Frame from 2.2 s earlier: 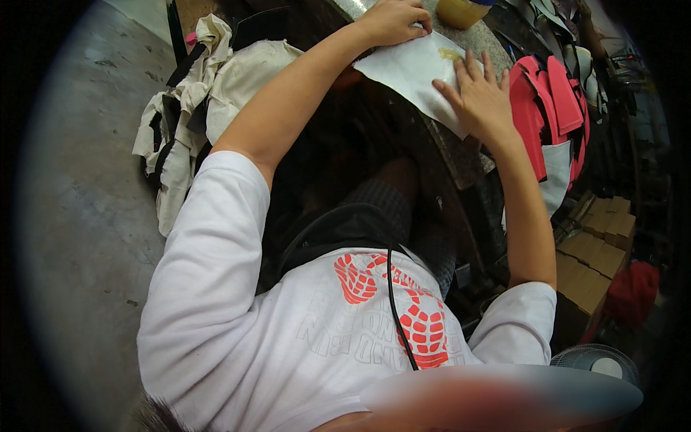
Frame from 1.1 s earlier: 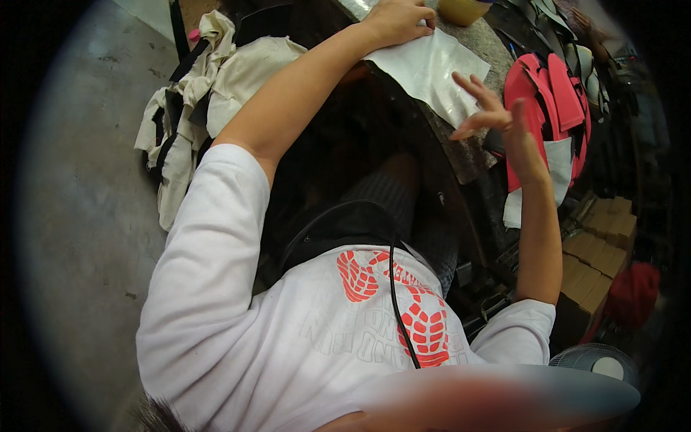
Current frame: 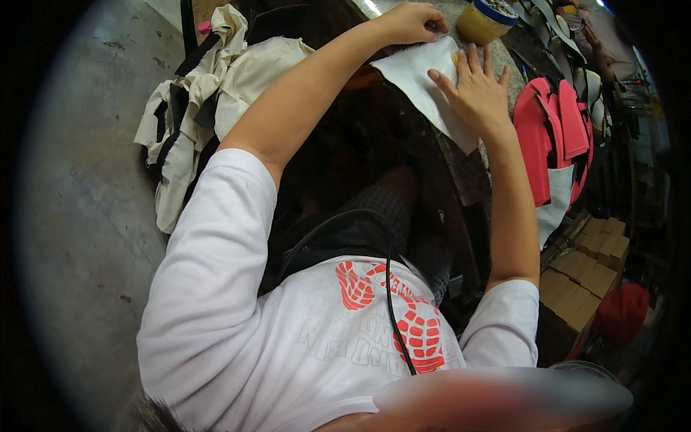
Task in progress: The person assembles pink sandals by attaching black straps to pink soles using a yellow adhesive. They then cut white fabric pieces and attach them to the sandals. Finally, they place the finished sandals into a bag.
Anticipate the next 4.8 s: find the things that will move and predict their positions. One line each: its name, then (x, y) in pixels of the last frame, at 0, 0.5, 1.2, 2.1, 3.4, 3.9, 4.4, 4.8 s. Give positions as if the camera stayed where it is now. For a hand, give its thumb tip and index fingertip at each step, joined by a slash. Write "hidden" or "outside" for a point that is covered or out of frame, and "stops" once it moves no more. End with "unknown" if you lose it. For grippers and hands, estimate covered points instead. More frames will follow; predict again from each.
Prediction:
white fabric piece with notched edge: (425, 80) (422, 75) (451, 86) (444, 89) (450, 72) (456, 66) (459, 76) (457, 76)
right hand: (429, 76)/(463, 47) (427, 98)/(420, 68) (482, 92)/(490, 71) (442, 72)/(437, 45) (455, 115)/(445, 80) (400, 118)/(443, 74) (450, 130)/(461, 103) (457, 126)/(458, 102)

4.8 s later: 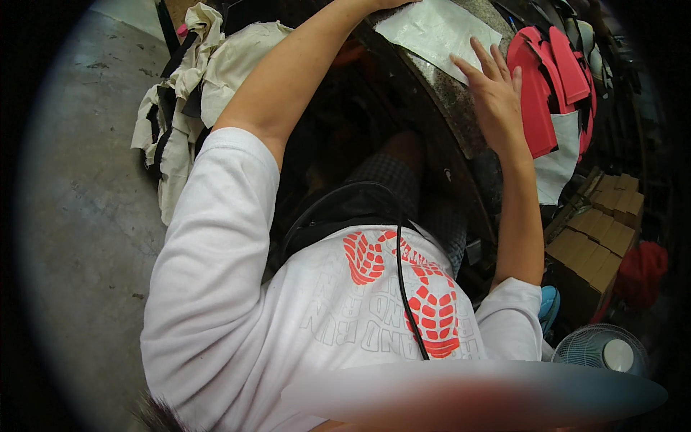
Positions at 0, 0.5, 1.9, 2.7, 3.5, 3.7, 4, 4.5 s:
right hand: (447, 78)/(446, 57) (469, 76)/(485, 51) outside outside outside outside outside outside

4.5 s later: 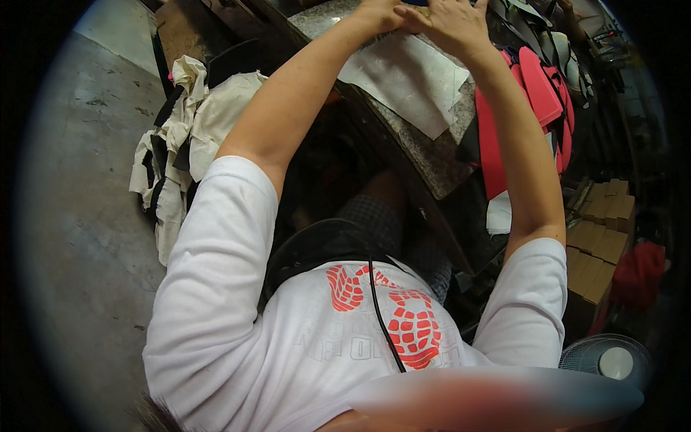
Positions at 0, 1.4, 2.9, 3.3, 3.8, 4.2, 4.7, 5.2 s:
white fabric piece with notched edge: (406, 80) (408, 81) (557, 81) (594, 104) (628, 168) (635, 171) (633, 168) (556, 116)
yellow glue jar with blue rim: (415, 6) (397, 1) stops
blue-handled scissors: hidden hidden (550, 276) (533, 277) (580, 200) (580, 178) (586, 178) (573, 166)
left hand: (428, 3)/outside (349, 77)/(361, 44) unknown
right hand: (404, 9)/outside (496, 38)/(492, 31) (566, 266)/(570, 251) (548, 266)/(551, 252) (600, 196)/(602, 167) (599, 176)/(597, 156) (607, 166)/(601, 152) (576, 146)/(579, 146)

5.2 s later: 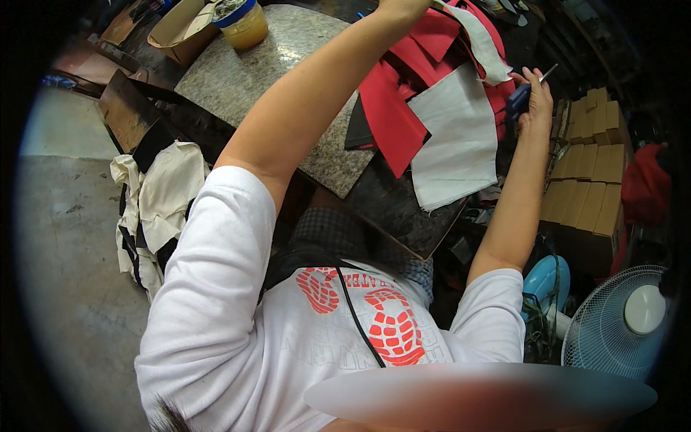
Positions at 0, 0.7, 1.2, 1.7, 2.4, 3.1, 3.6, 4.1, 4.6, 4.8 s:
blue-handled scissors: (527, 92) (509, 173) (546, 280) (544, 352) (532, 309) (504, 244) (408, 178) (419, 174) (432, 185) (432, 185)
white rectangular fabric sheet: (455, 140) (457, 157) (478, 268) (505, 344) (505, 350) (505, 357) (505, 357) hidden hidden hidden
left hand: outside (424, 93)/(423, 57) (417, 113)/(416, 75) (420, 111)/(416, 81) (417, 109)/(409, 76) (414, 141)/(420, 63) (403, 95)/(376, 34) (432, 92)/(394, 28) (197, 157)/(152, 144) (181, 211)/(153, 207)
right hand: (519, 69)/(527, 67) (489, 167)/(500, 165) (529, 280)/(541, 271) (532, 365)/(549, 353) (532, 367)/(541, 372) (488, 253)/(506, 237) (418, 185)/(418, 166) (427, 192)/(430, 163) (457, 184)/(460, 161) (452, 182)/(455, 161)

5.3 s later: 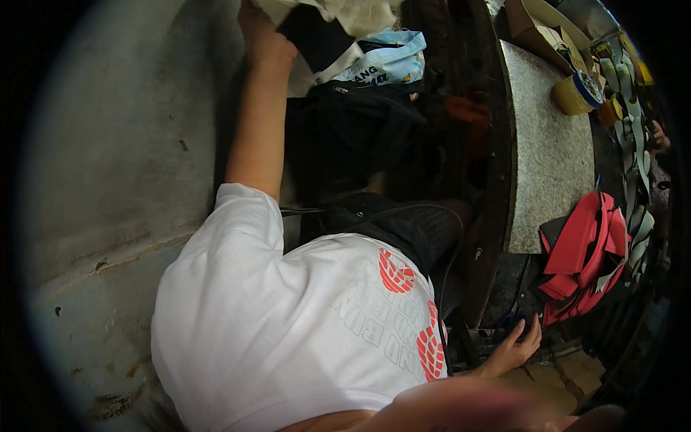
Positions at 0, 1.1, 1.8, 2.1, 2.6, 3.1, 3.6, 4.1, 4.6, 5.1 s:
bundle of cream and black cloth: (329, 27) (464, 183) hidden hidden hidden hidden hidden hidden hidden hidden
light blue printed tote bag: (380, 60) (380, 60) (380, 60) (380, 60) (380, 60) (380, 60) (360, 68) (360, 84) (370, 88) (366, 87)
navy bag with tied straps: hidden (339, 52) (339, 52) (339, 52) (339, 52) (351, 50) (353, 75) (360, 118) (336, 89) (355, 102)
left hand: outside (440, 204)/(444, 192) (490, 159)/(489, 150) (471, 177)/(473, 168) (443, 127)/(454, 112) (350, 57)/(346, 45) (352, 65)/(351, 56) (361, 110)/(364, 99) (403, 114)/(402, 70) (384, 100)/(384, 72)
right hand: (526, 322)/(537, 315) (443, 214)/(457, 203) (505, 305)/(526, 300) (503, 302)/(519, 298) (522, 294)/(537, 286) (536, 282)/(546, 271) (432, 151)/(429, 130) (375, 140)/(382, 132) (426, 120)/(432, 117) (418, 110)/(422, 102)

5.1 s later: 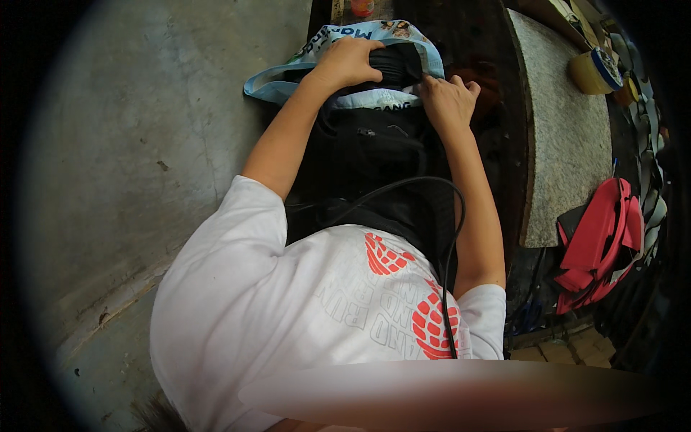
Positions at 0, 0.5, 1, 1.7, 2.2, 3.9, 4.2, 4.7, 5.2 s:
navy bag with tied straps: (351, 84) (338, 77) (342, 58) (342, 71) (362, 57) (342, 56) (340, 53) stops
left hand: (383, 80)/(380, 48) (343, 61)/(335, 59) (327, 51)/(326, 47) (340, 34)/(346, 30) (349, 57)/(351, 49) (340, 58)/(335, 49) (346, 57)/(341, 45) (332, 49)/(333, 48) (331, 48)/(332, 44)
right hand: (421, 88)/(425, 78) (378, 62)/(361, 40) (376, 68)/(370, 55) (356, 61)/(354, 40) (378, 36)/(374, 45) (344, 57)/(345, 48) (343, 51)/(347, 44) (345, 49)/(347, 46) (342, 49)/(340, 47)

